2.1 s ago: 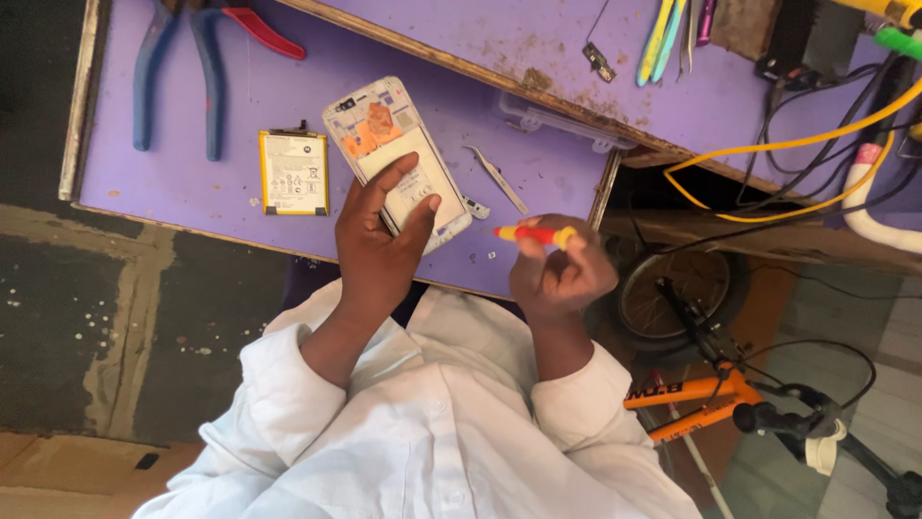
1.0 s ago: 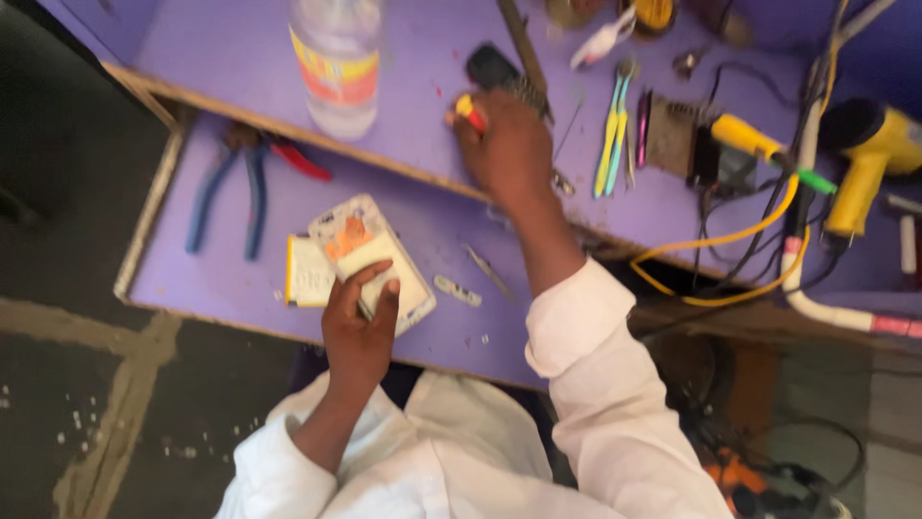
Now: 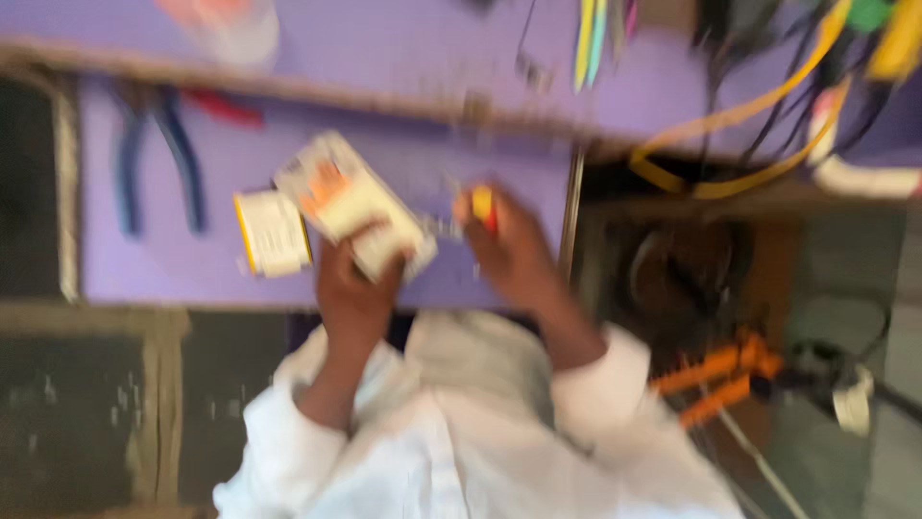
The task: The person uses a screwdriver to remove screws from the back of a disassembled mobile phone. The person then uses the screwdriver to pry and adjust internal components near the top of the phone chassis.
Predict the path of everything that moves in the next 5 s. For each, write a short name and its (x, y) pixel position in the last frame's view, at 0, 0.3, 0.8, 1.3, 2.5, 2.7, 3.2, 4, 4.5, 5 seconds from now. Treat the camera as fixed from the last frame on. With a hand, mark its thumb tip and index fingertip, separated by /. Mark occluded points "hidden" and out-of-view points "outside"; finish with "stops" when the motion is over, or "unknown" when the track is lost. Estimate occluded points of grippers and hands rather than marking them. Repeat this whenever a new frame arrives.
white disassembled phone chassis: (354, 208) (405, 199) (404, 204) (392, 203) (400, 208) (402, 211) (397, 209) (374, 207) stops
red and yellow screwdriver: (487, 212) (488, 226) (483, 236) (472, 240) (498, 211) (493, 210) (493, 210) (550, 226) (558, 273) (551, 275)
left hand: (406, 253)/(379, 227) (442, 240)/(438, 225) (445, 246)/(443, 228) (424, 238)/(426, 231) (424, 235)/(427, 230) (422, 235)/(428, 231) (425, 240)/(422, 230) (417, 247)/(414, 217) (441, 266)/(427, 225) (444, 268)/(429, 228)
right hand: (463, 211)/(469, 217) (467, 220)/(458, 213) (455, 230)/(451, 233) (450, 234)/(441, 224) (497, 211)/(493, 199) (485, 215)/(485, 203) (482, 221)/(533, 183) (514, 240)/(607, 210) (516, 270)/(623, 285) (511, 270)/(611, 291)

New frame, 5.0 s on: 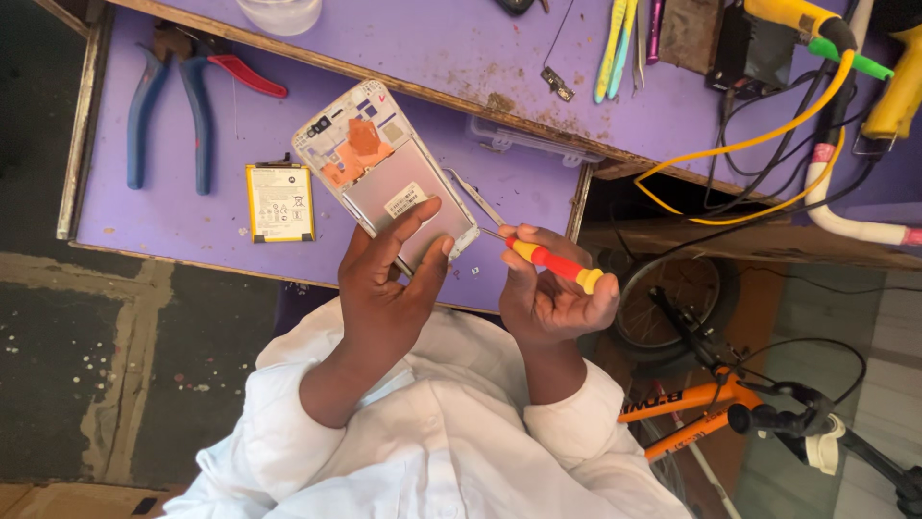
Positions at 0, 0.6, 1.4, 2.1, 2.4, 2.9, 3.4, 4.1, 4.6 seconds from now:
red and yellow screwdriver: (550, 261) (547, 257) (535, 255) (536, 246) (532, 249) (520, 232) (505, 215) stops
left hand: (446, 245)/(436, 202) (448, 244)/(437, 202) (449, 244)/(435, 202) (449, 242)/(438, 201) (448, 244)/(437, 201) (435, 237)/(421, 192) (436, 222)/(422, 177) (436, 222)/(423, 175) (431, 232)/(418, 185)
right hand: (511, 255)/(608, 277) (508, 252)/(603, 270) (501, 255)/(587, 271) (535, 281)/(584, 247) (513, 281)/(584, 261) (515, 236)/(534, 210) (487, 227)/(525, 216) (505, 224)/(539, 214) (475, 218)/(516, 204)

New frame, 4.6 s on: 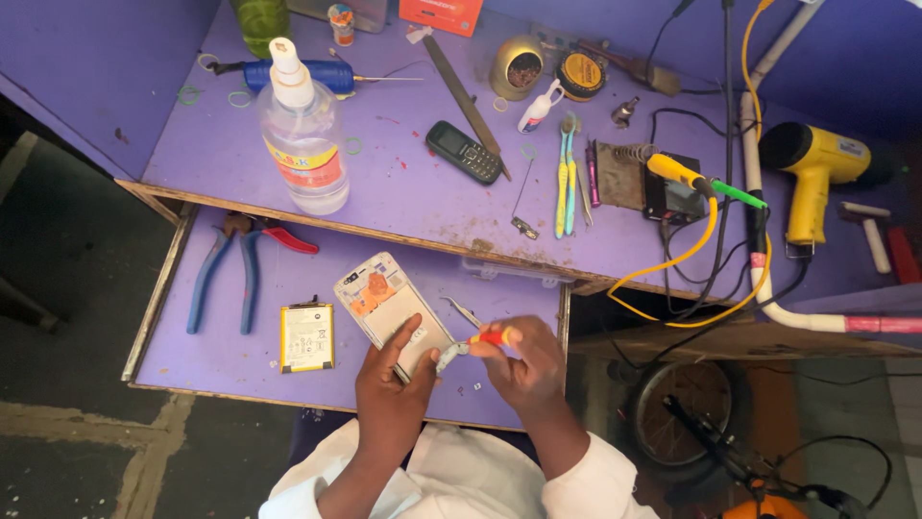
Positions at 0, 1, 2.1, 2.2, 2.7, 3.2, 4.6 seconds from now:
white disassembled phone chassis: (395, 317) (389, 313) (401, 309) (401, 305) (404, 309) (402, 309) (362, 336)
red and yellow screwdriver: (491, 337) (477, 333) (488, 330) (490, 328) (489, 331) (481, 339) (535, 466)
left hand: (434, 356)/(422, 316) (428, 348)/(414, 311) (439, 344)/(424, 306) (438, 340)/(424, 303) (441, 341)/(427, 303) (438, 345)/(424, 305) (409, 365)/(383, 336)
right hand: (470, 340)/(501, 326) (470, 341)/(497, 330) (469, 346)/(488, 329) (482, 330)/(489, 316) (464, 339)/(499, 318) (469, 341)/(491, 322) (511, 494)/(524, 464)

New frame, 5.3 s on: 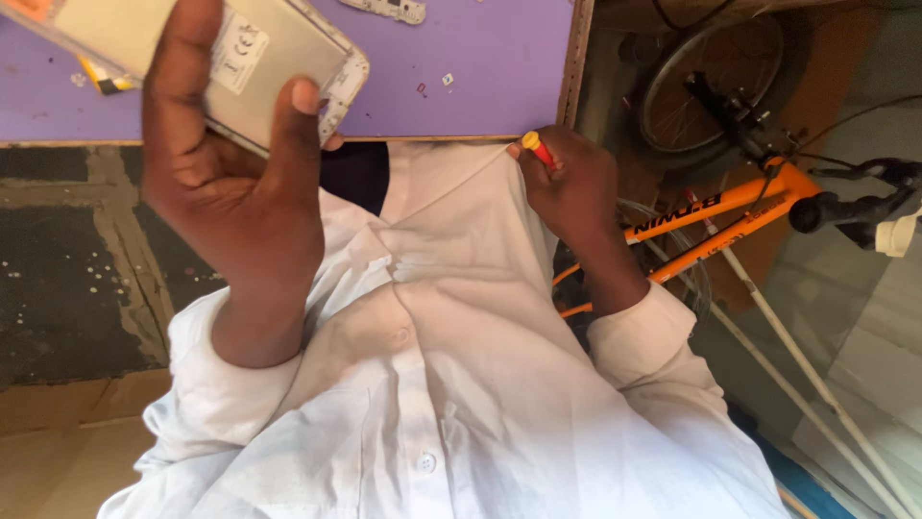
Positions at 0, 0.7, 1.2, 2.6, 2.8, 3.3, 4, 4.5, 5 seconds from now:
white disassembled phone chassis: (202, 36) (170, 49) (252, 5) outside outside outside outside outside outside
red and yellow screwdriver: (540, 150) (506, 253) (604, 136) outside outside outside outside outside outside
small white plastic phone cover strip: (386, 6) (386, 6) (386, 6) hidden outside outside outside stops
left hand: (306, 82)/(212, 18) (284, 97)/(189, 30) (361, 100)/(292, 22) (253, 32)/outside (241, 10)/outside outside outside (280, 7)/outside outside
right hand: (512, 149)/(527, 149) (501, 273)/(505, 254) (565, 165)/(601, 149) outside outside outside outside outside outside

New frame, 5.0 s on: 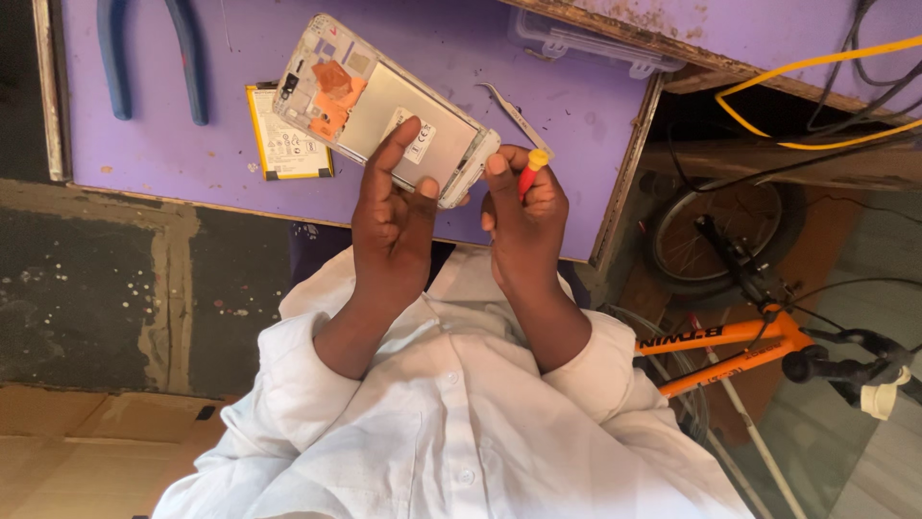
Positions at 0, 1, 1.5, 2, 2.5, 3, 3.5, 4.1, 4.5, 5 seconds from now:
white disassembled phone chassis: (382, 111) (380, 112) (384, 112) (401, 116) (393, 118) (377, 102) (388, 100) (386, 102) (392, 106) (399, 103)
red and yellow screwdriver: (530, 174) (528, 177) (523, 174) (522, 164) (534, 145) (560, 245) (556, 239) (537, 221) (510, 212) (508, 211)
small white plastic phone cover strip: (470, 169) (467, 171) (467, 170) (477, 186) (480, 176) (475, 160) (483, 160) (477, 160) (476, 160) (484, 152)
left hand: (433, 183)/(413, 123) (434, 185)/(412, 127) (457, 207)/(414, 123) (465, 215)/(431, 134) (460, 199)/(422, 127) (461, 188)/(413, 112) (472, 192)/(427, 114) (467, 188)/(425, 112) (469, 189)/(430, 115) (471, 182)/(435, 108)
right hand: (498, 160)/(489, 160) (496, 163)/(487, 161) (492, 162)/(486, 162) (492, 155)/(485, 153) (516, 148)/(512, 135) (527, 236)/(594, 237) (524, 242)/(596, 258) (522, 237)/(583, 244) (513, 231)/(522, 198) (488, 236)/(526, 238)

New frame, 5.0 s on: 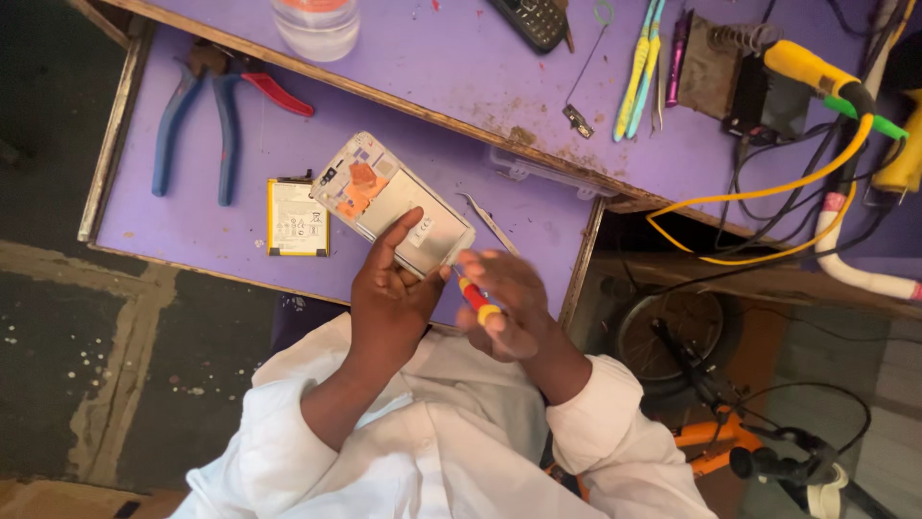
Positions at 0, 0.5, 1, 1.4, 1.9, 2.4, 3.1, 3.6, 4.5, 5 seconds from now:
white disassembled phone chassis: (392, 206) (399, 214) (395, 210) (402, 214) (394, 207) (365, 219) (359, 213) (369, 197) (395, 204) (398, 213)
red and yellow screwdriver: (475, 298) (483, 294) (476, 295) (484, 291) (554, 262) (426, 24) outside (541, 220) (553, 271) (539, 285)
small white plastic phone cover strip: (458, 249) (462, 255) (457, 252) (462, 255) (456, 245) (425, 258) (415, 252) (433, 233) (467, 248) (474, 264)
left hand: (446, 273)/(421, 212) (450, 277)/(425, 215) (447, 275)/(424, 215) (450, 277)/(427, 217) (447, 269)/(421, 209) (415, 278)/(393, 217) (404, 270)/(382, 211) (424, 258)/(410, 214) (451, 276)/(437, 235) (457, 296)/(444, 251)
right hand: (458, 320)/(488, 320) (443, 301)/(488, 296) (465, 294)/(485, 293) (451, 303)/(495, 292) (523, 246)/(542, 221) (404, 25)/(408, 3) (408, 5)/outside (501, 196)/(504, 187) (520, 246)/(521, 238) (499, 262)/(506, 256)

